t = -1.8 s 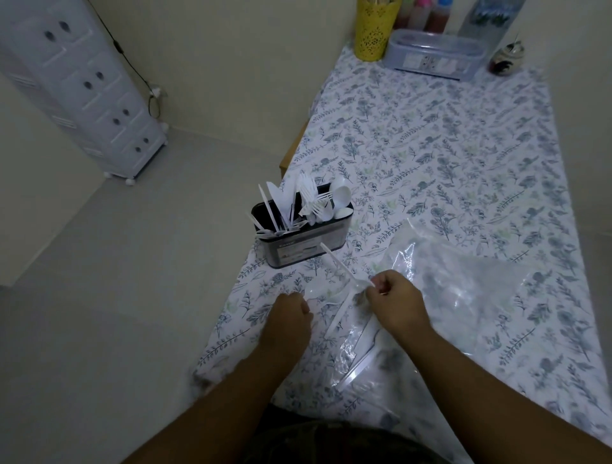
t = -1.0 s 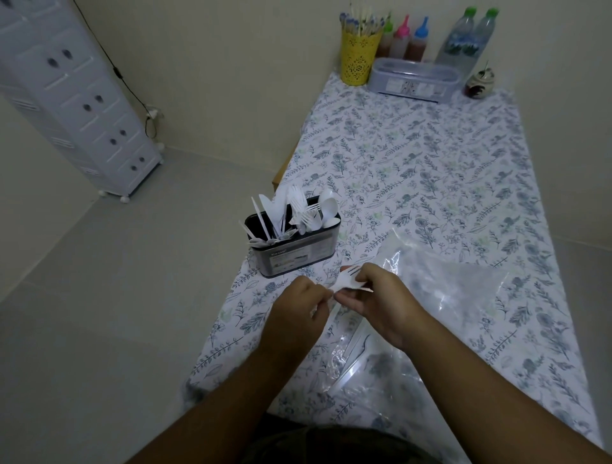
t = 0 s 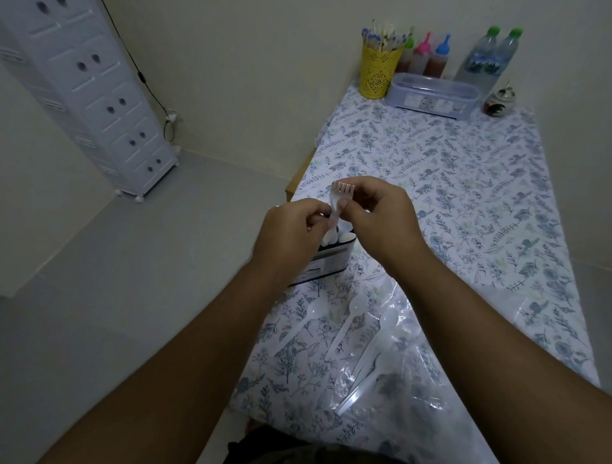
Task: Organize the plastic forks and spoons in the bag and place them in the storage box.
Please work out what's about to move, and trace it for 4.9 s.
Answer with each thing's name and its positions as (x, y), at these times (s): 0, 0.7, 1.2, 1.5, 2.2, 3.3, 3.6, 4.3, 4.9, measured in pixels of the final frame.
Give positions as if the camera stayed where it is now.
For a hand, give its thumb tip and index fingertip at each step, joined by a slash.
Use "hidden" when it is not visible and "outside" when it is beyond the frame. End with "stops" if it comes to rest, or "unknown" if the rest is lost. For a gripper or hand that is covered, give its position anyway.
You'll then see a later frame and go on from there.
white plastic fork: (338, 204) (342, 217) (345, 220) (339, 218) (329, 229) hidden hidden hidden hidden
white plastic spoon: (350, 320) (350, 320) (350, 320) (350, 320) (350, 320) (406, 357) (413, 360) (431, 374) (434, 380)
white plastic spoon: (304, 321) (304, 321) (304, 321) (304, 321) (304, 321) (357, 320) (385, 330) (396, 342) hidden
white plastic spoon: (371, 378) (371, 378) (371, 378) (371, 378) (371, 378) (371, 378) (371, 378) (371, 378) (384, 374)
left hand: (326, 216)/(330, 212) (326, 218)/(327, 201) (326, 241)/(329, 226) (317, 221)/(325, 214) (314, 226)/(321, 220) (346, 331)/(344, 324) (365, 343)/(368, 332) (372, 351)/(371, 344) (379, 391)/(374, 378)
right hand: (343, 199)/(334, 188) (356, 211)/(342, 203) (366, 210)/(352, 204) (354, 210)/(340, 204) (339, 240)/(328, 229) (394, 354)/(386, 349) (396, 346)/(396, 344) (420, 359)/(410, 358) (418, 356)/(411, 357)

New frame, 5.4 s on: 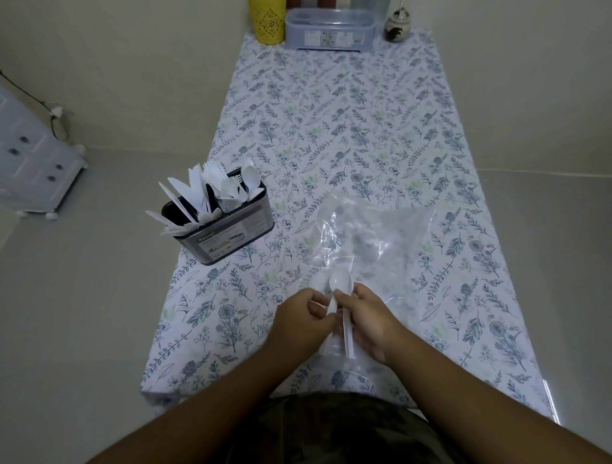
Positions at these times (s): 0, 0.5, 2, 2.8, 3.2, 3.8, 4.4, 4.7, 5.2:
white plastic spoon: (345, 306) (352, 308) (320, 299) (228, 132) (235, 147) (239, 173) hidden hidden hidden
white plastic spoon: hidden (352, 308) (318, 299) (228, 132) (235, 147) (239, 173) hidden hidden hidden
white plastic spoon: (333, 302) (352, 308) (318, 299) (230, 133) (235, 147) (239, 173) hidden hidden hidden
left hand: (341, 313)/(330, 304) (317, 310)/(310, 301) (319, 287)/(312, 282) (225, 136)/(225, 141) (223, 150)/(232, 144) (235, 169)/(227, 186) (232, 178)/(236, 171) (201, 159)/(207, 154) (258, 186)/(265, 186)
right hand: (335, 291)/(330, 288) (344, 302)/(338, 290) (321, 290)/(314, 277) (239, 143)/(233, 113) (244, 154)/(239, 136) (254, 174)/(253, 161) (259, 186)/(249, 185) (241, 180)/(234, 179) (277, 184)/(272, 179)

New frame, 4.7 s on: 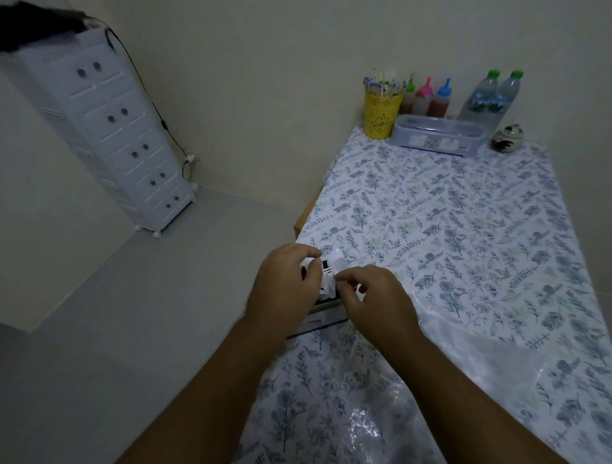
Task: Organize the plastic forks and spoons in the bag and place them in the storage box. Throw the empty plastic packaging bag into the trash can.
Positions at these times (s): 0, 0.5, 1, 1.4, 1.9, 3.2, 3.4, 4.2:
clear plastic bag: (421, 383) (421, 383) (446, 422) (445, 444) (446, 453) outside outside outside
left hand: (314, 258)/(319, 253) (359, 296)/(363, 293) outside/(408, 411) outside/(427, 395) (400, 419)/(403, 378) outside/(416, 430) outside/(414, 430) outside
right hand: (342, 281)/(334, 276) (376, 293)/(370, 286) outside/(444, 427) outside/(457, 429) outside/(488, 441) outside outside outside

